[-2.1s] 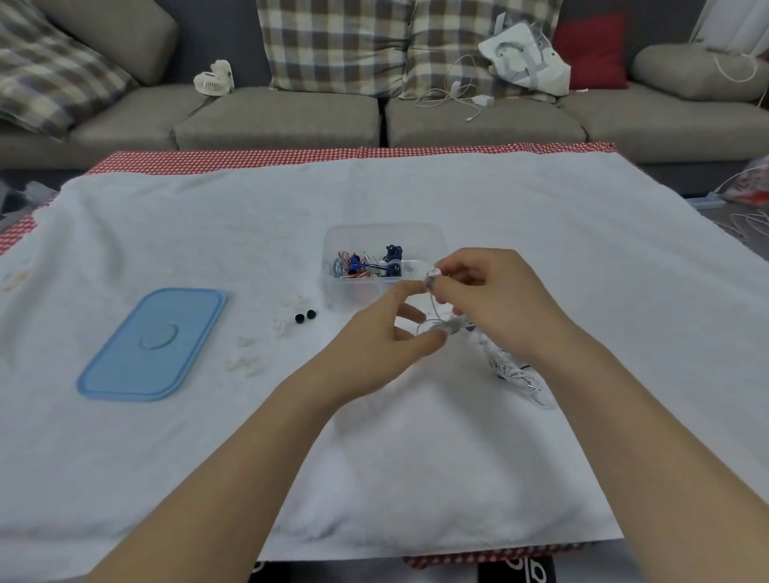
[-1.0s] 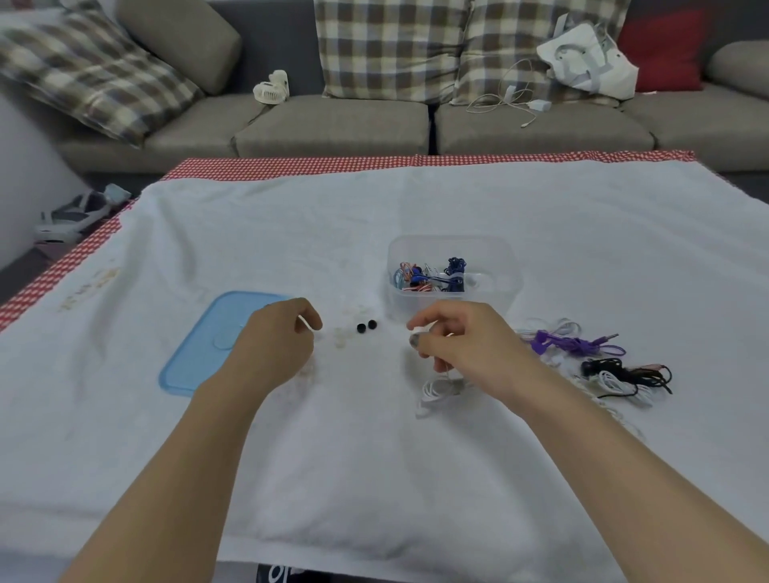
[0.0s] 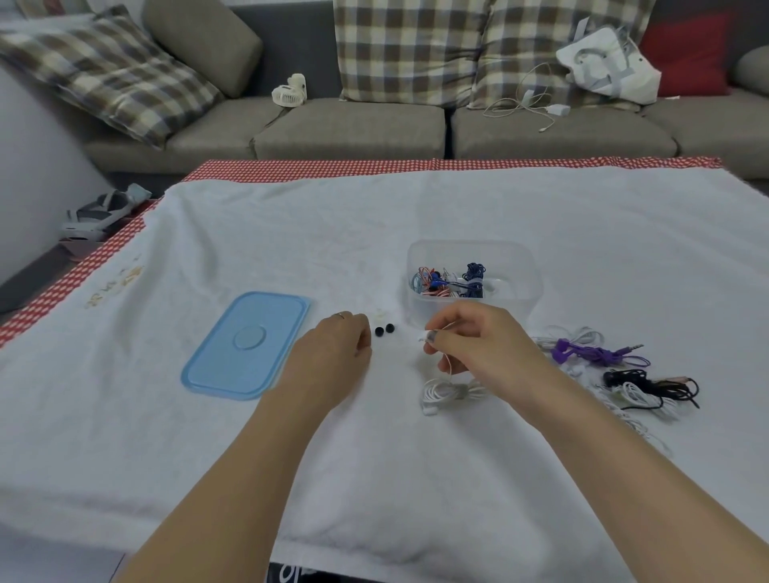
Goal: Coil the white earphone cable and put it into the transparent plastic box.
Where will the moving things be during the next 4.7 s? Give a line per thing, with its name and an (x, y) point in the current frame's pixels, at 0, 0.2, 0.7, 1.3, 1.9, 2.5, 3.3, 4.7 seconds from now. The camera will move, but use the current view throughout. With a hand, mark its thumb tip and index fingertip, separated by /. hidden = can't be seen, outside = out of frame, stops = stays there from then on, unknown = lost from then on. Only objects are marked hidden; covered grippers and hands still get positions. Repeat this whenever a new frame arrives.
white earphones: (447, 389) (447, 387) (455, 377) (460, 378) (463, 371) (461, 376) (423, 380) (442, 380)
small white ear tip: hidden hidden (419, 331) (425, 330) (434, 322) (432, 318) hidden hidden
left hand: (359, 338)/(361, 343) (379, 321)/(373, 328) (429, 333)/(419, 329) (425, 335)/(425, 329) (433, 326)/(436, 321) (434, 320)/(432, 316) (347, 332)/(352, 330) (418, 341)/(424, 333)
right hand: (432, 335)/(429, 333) (437, 330)/(433, 331) (438, 325)/(433, 321) (439, 324)/(433, 324) (445, 322)/(439, 320) (438, 318)/(434, 317) (433, 353)/(418, 323) (429, 326)/(424, 330)

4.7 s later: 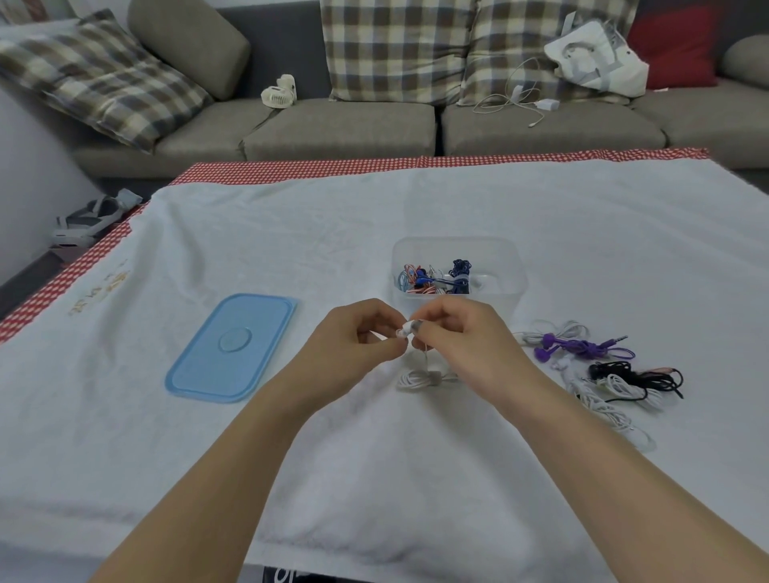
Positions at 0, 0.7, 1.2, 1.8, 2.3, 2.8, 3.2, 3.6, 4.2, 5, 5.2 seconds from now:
white earphones: (427, 377) (444, 374) (438, 385) (418, 369) (449, 220) (439, 279) stops
white earphones: (555, 331) (555, 331) (555, 331) (555, 331) (555, 331) (555, 331) (526, 342) (511, 327) (481, 363) (423, 389) (430, 397)
small white ear tip: (401, 333) (420, 328) (419, 321) hidden hidden hidden hidden hidden hidden hidden hidden
left hand: (402, 339)/(409, 331) (416, 332)/(418, 334) (412, 320)/(417, 326) (393, 327)/(404, 346) (405, 246)/(421, 281) (440, 301)/(440, 312) (454, 337)/(449, 328) (485, 340)/(477, 312) (416, 319)/(436, 330) (368, 319)/(385, 332) (313, 322)/(326, 315)
right hand: (412, 324)/(408, 328) (427, 329)/(422, 329) (437, 323)/(422, 316) (420, 374)/(427, 379) (450, 232)/(459, 244) (547, 311)/(529, 302) (537, 324)/(522, 327) (482, 301)/(463, 293) (438, 315)/(441, 324) (399, 332)/(395, 348) (400, 340)/(391, 348)

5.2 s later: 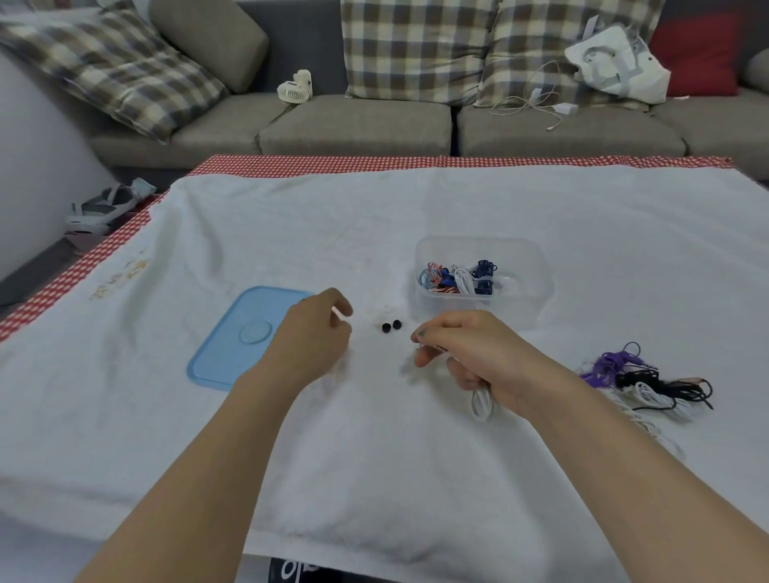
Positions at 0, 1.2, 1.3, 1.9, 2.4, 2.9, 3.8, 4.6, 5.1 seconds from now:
white earphones: (479, 397) (485, 386) (486, 390) (499, 388) (503, 388) (509, 388) (516, 394) (444, 356) (497, 386)
small white ear tip: hidden (415, 322) (417, 329) (423, 328) (426, 328) (433, 326) (440, 333) hidden hidden
left hand: (335, 317)/(348, 311) (414, 321)/(411, 319) (422, 330)/(418, 325) (426, 332)/(428, 328) (426, 334)/(429, 325) (432, 332)/(431, 324) (405, 318)/(407, 305) (358, 308)/(366, 306) (365, 317)/(372, 320)
right hand: (425, 339)/(415, 347) (434, 324)/(418, 315) (435, 329)/(416, 320) (438, 320)/(437, 327) (447, 323)/(434, 314) (450, 325)/(440, 321) (452, 333)/(445, 334) (433, 363)/(426, 363) (438, 330)/(434, 334)

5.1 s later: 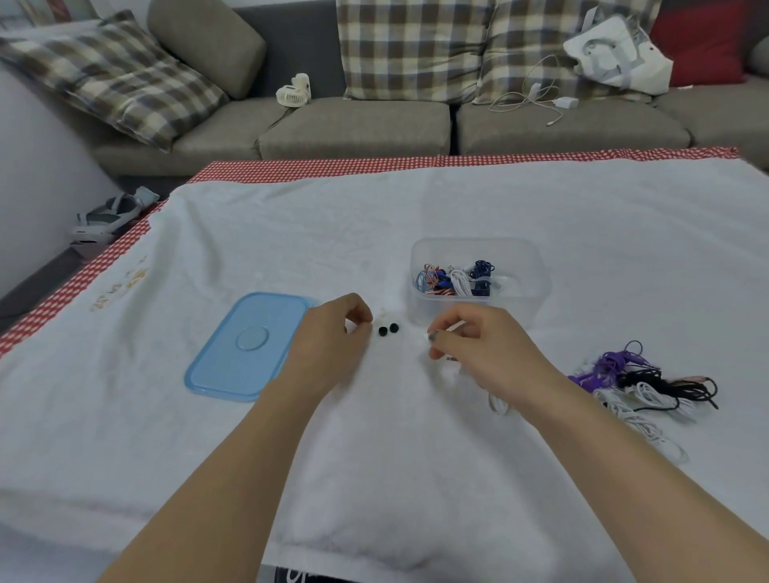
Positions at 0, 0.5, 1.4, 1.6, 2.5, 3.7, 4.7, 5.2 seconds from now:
white earphones: (490, 391) (478, 380) (506, 388) (508, 391) (498, 391) (499, 373) (498, 363) (494, 362)
small white ear tip: hidden hidden (425, 332) (428, 331) (435, 327) (439, 299) stops
left hand: (361, 321)/(368, 324) (378, 308)/(385, 304) (425, 330)/(430, 326) (424, 334)/(434, 327) (428, 330)/(431, 319) (444, 296)/(456, 292) stops
right hand: (433, 333)/(429, 338) (426, 319)/(423, 317) (452, 322)/(444, 318) (442, 326)/(440, 327) (448, 323)/(447, 326) (452, 297)/(453, 304) (443, 295)/(449, 302) (445, 292)/(449, 298)

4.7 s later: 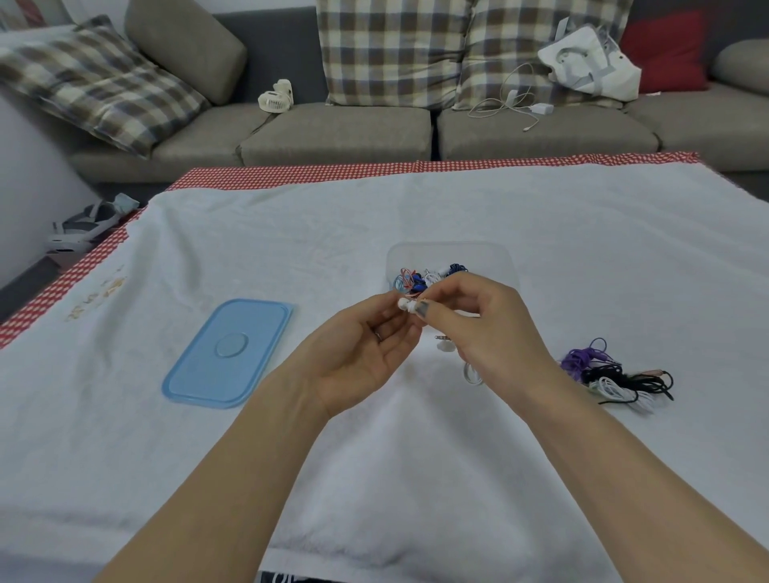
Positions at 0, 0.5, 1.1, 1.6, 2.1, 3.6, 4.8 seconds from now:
white earphones: (466, 363) (462, 362) (460, 327) (447, 317) (448, 244) (435, 287) (435, 287)
white earphones: (591, 411) (591, 411) (591, 411) (591, 411) (591, 411) (473, 386) (402, 397)
left hand: (406, 295)/(423, 298) (409, 300)/(425, 299) (416, 290)/(422, 299) (422, 284)/(443, 310) (409, 245)/(404, 219) (443, 359)/(450, 367) (287, 380)/(291, 379)
right hand: (412, 299)/(419, 305) (415, 295)/(419, 302) (443, 272)/(421, 294) (448, 319)/(419, 282) (440, 255)/(438, 260) (459, 363)/(444, 354) (369, 368)/(367, 370)

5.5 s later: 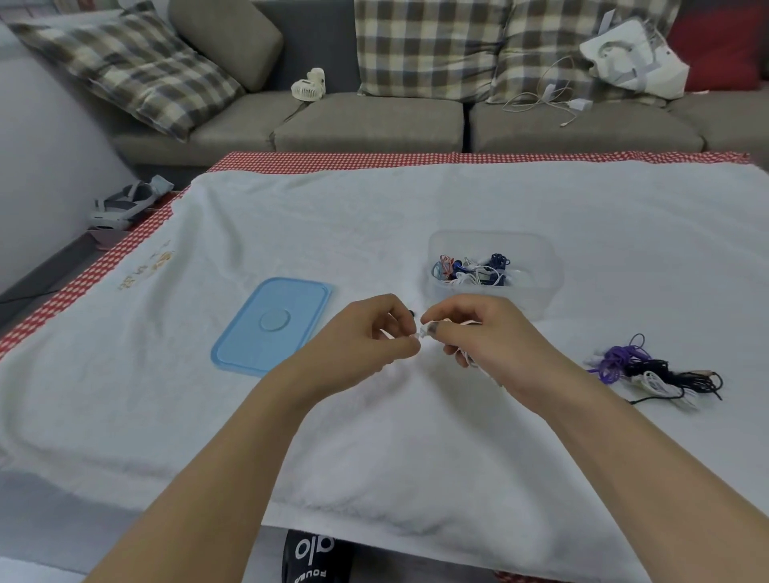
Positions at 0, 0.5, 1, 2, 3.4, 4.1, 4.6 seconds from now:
white earphones: (469, 358) (457, 334) (512, 349) (483, 399) (515, 382) (521, 361) (520, 359)
small white ear tip: (417, 337) (435, 333) (458, 319) hidden hidden hidden hidden
small white ear tip: hidden hidden hidden hidden (448, 333) (462, 325) (465, 319)
left hand: (418, 341)/(413, 335) (431, 345)/(435, 331) (458, 323)/(456, 319) (359, 359)/(373, 344) (450, 339)/(441, 332) (459, 331)/(462, 323) (462, 322)/(462, 318)
right hand: (430, 325)/(422, 323) (444, 319)/(436, 321) (463, 322)/(459, 322) (459, 383)/(444, 368) (463, 330)/(460, 324) (469, 327)/(461, 325) (470, 321)/(466, 323)

